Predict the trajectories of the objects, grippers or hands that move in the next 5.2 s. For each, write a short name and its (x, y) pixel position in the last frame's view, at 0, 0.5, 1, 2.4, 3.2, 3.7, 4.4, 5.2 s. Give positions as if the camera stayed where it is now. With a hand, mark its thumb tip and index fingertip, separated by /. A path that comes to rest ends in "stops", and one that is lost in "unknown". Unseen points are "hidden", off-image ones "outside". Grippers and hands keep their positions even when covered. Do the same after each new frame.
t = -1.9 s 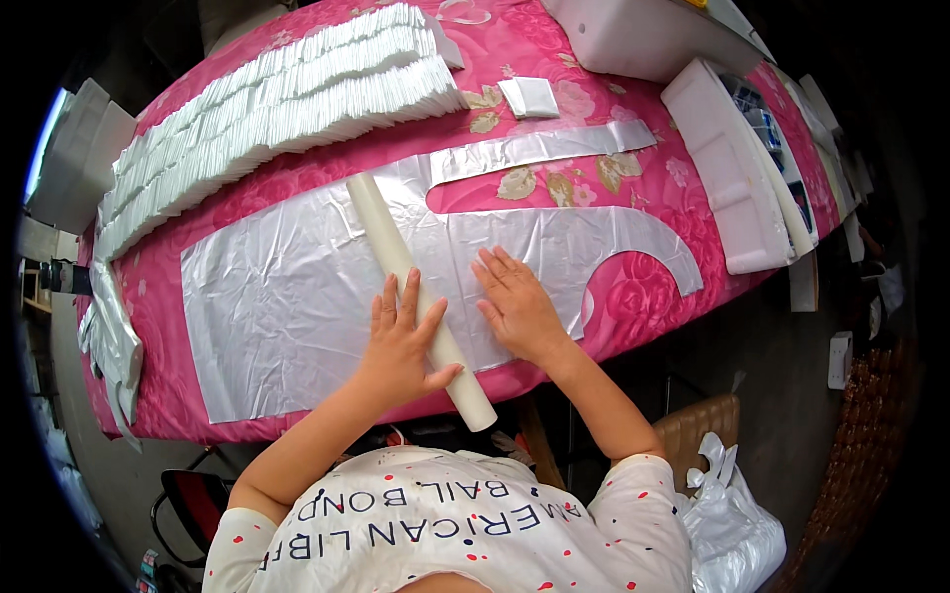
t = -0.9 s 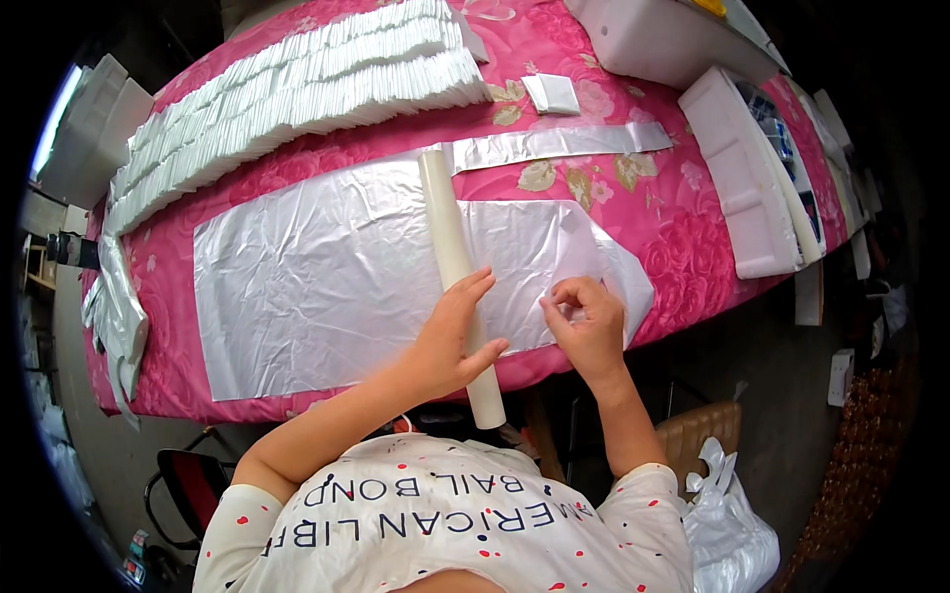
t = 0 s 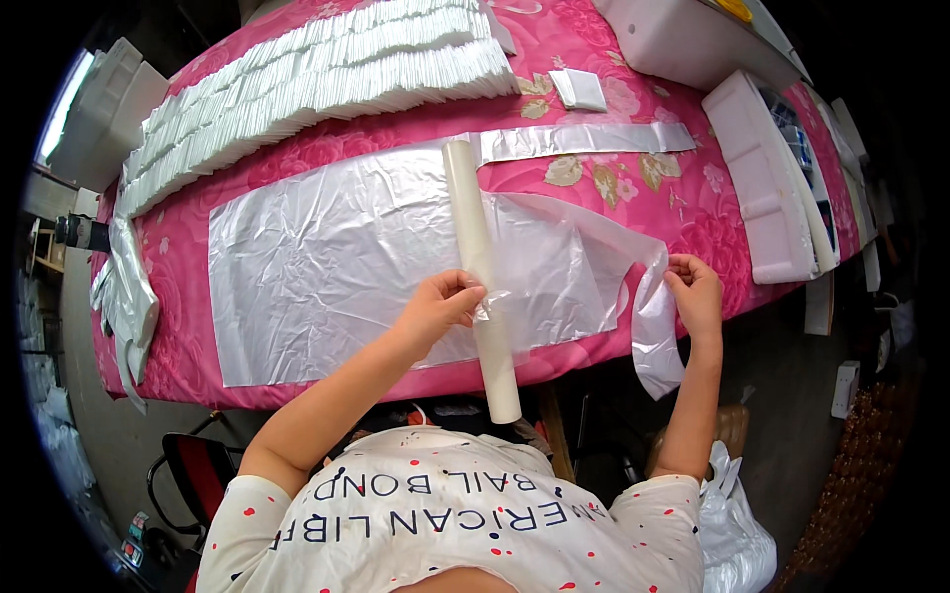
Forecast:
white plastic tube: (482, 279) (477, 281) (474, 281) (471, 280) (484, 278) (420, 281) (252, 302) (328, 281)
translucent white plastic bag: (416, 267) (392, 269) (365, 266) (372, 257) (348, 262) (339, 279) (254, 287) (330, 249)
left hand: (481, 291)/(480, 295) (268, 310)/(271, 305) (426, 293)/(430, 248) (457, 306)/(447, 256) (414, 222)/(412, 194) (308, 200)/(339, 193) (273, 401)/(236, 386) (313, 358)/(324, 349)
right hand: (666, 273)/(667, 258) (491, 375)/(514, 361) (481, 384)/(506, 385) (518, 41)/(496, 22) (471, 290)/(459, 258) (385, 331)/(368, 288) (236, 354)/(219, 322) (275, 282)/(293, 261)

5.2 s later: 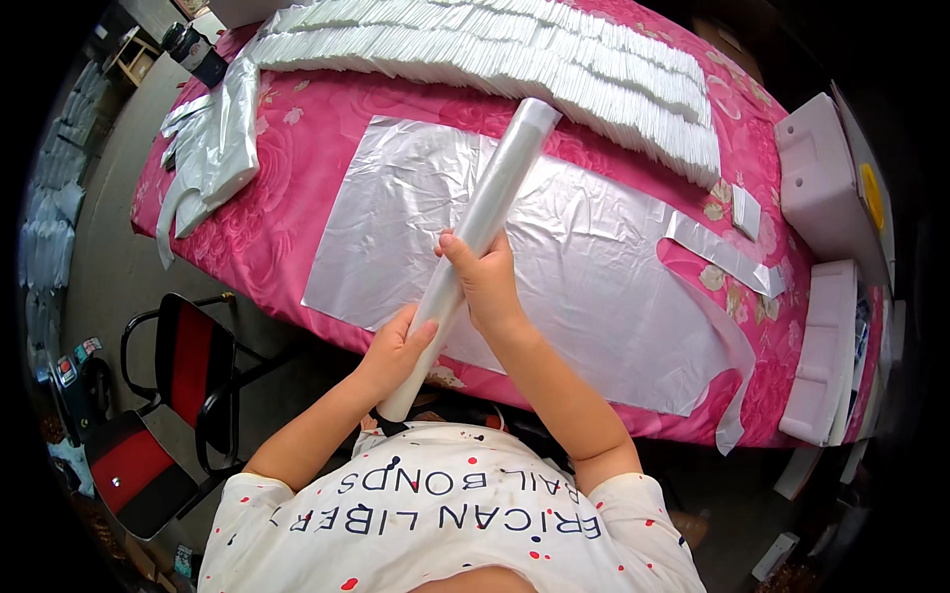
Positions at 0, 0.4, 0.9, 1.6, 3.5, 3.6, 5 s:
white plastic tube: (469, 252) (456, 341) (455, 348) (486, 354) (582, 196) stops
translucent white plastic bag: (484, 222) (497, 312) (490, 319) (569, 275) (549, 298) (549, 299) (565, 263)
left hand: (434, 325)/(441, 318) (410, 391)/(414, 394) (411, 402)/(419, 391) (422, 361)/(439, 327) (494, 407)/(531, 385) (491, 406)/(527, 385) (532, 345)/(546, 290)
right hand: (447, 234)/(466, 221) (593, 214)/(583, 219) (565, 257)/(568, 264) (655, 222)/(652, 228) (600, 227)/(603, 189) (602, 228)/(605, 188) (562, 301)/(571, 296)

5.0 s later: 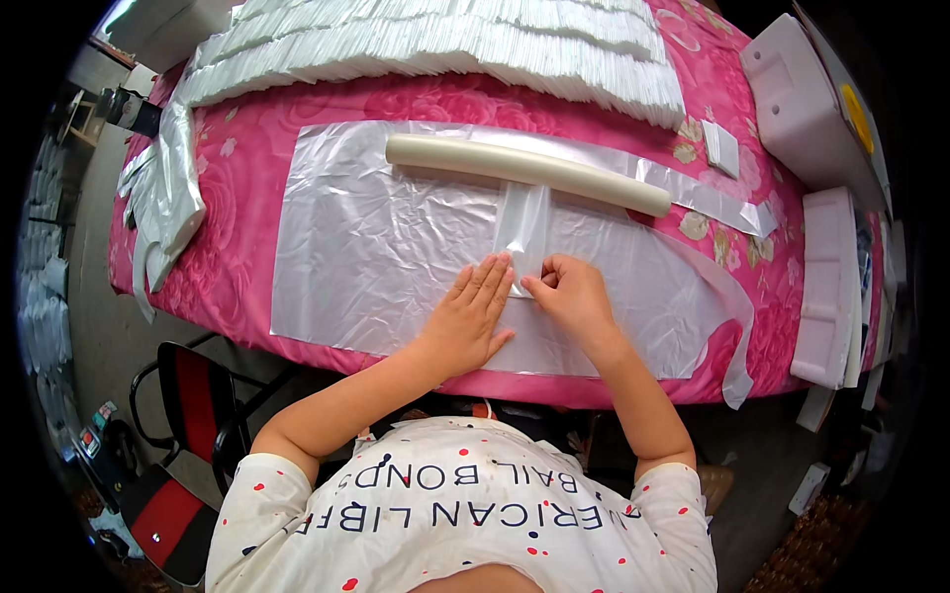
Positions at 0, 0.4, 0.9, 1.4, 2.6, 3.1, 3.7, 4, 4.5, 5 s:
translucent white plastic bag: (522, 240) (522, 242) (513, 296) (513, 261) (434, 381) (670, 175) (729, 153) stops
left hand: (507, 330)/(510, 271) (497, 296)/(510, 259) (481, 338)/(502, 311) (496, 278)/(473, 225) (424, 394)/(446, 354) (456, 352)/(462, 297) (475, 351)/(488, 296) (484, 349)/(489, 288) (478, 347)/(486, 286) (479, 336)/(491, 282)
right hand: (530, 279)/(540, 271) (538, 282)/(530, 243) (539, 314)/(521, 301) (533, 267)/(536, 283) (510, 371)/(516, 340) (681, 190)/(688, 177) (609, 267)/(616, 226) (631, 332)/(658, 292) (656, 319)/(677, 286) (743, 326)/(758, 309)

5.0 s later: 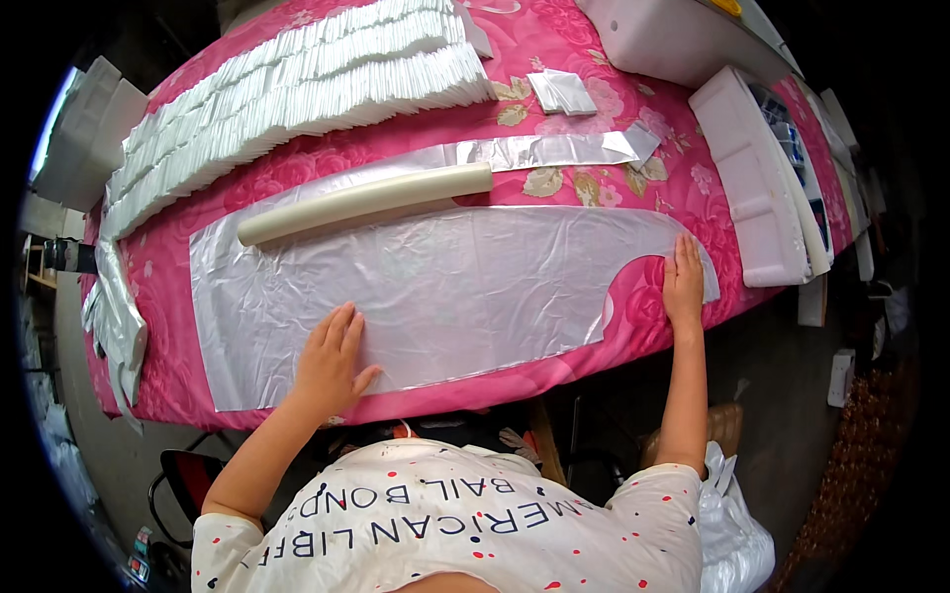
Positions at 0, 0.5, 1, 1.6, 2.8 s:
white plastic tube: (364, 199) (357, 203) (452, 286) (483, 279) (463, 292)
translucent white plastic bag: (401, 285) (399, 277) (399, 276) (395, 271) (374, 279)
left hand: (370, 366)/(358, 315) (368, 223)/(380, 183) (458, 337)/(477, 307) (318, 323)/(322, 323) (446, 315)/(435, 262)
right hand: (664, 259)/(676, 234) (686, 260)/(689, 256) (573, 299)/(585, 298) (587, 290)/(610, 263) (447, 211)/(461, 253)

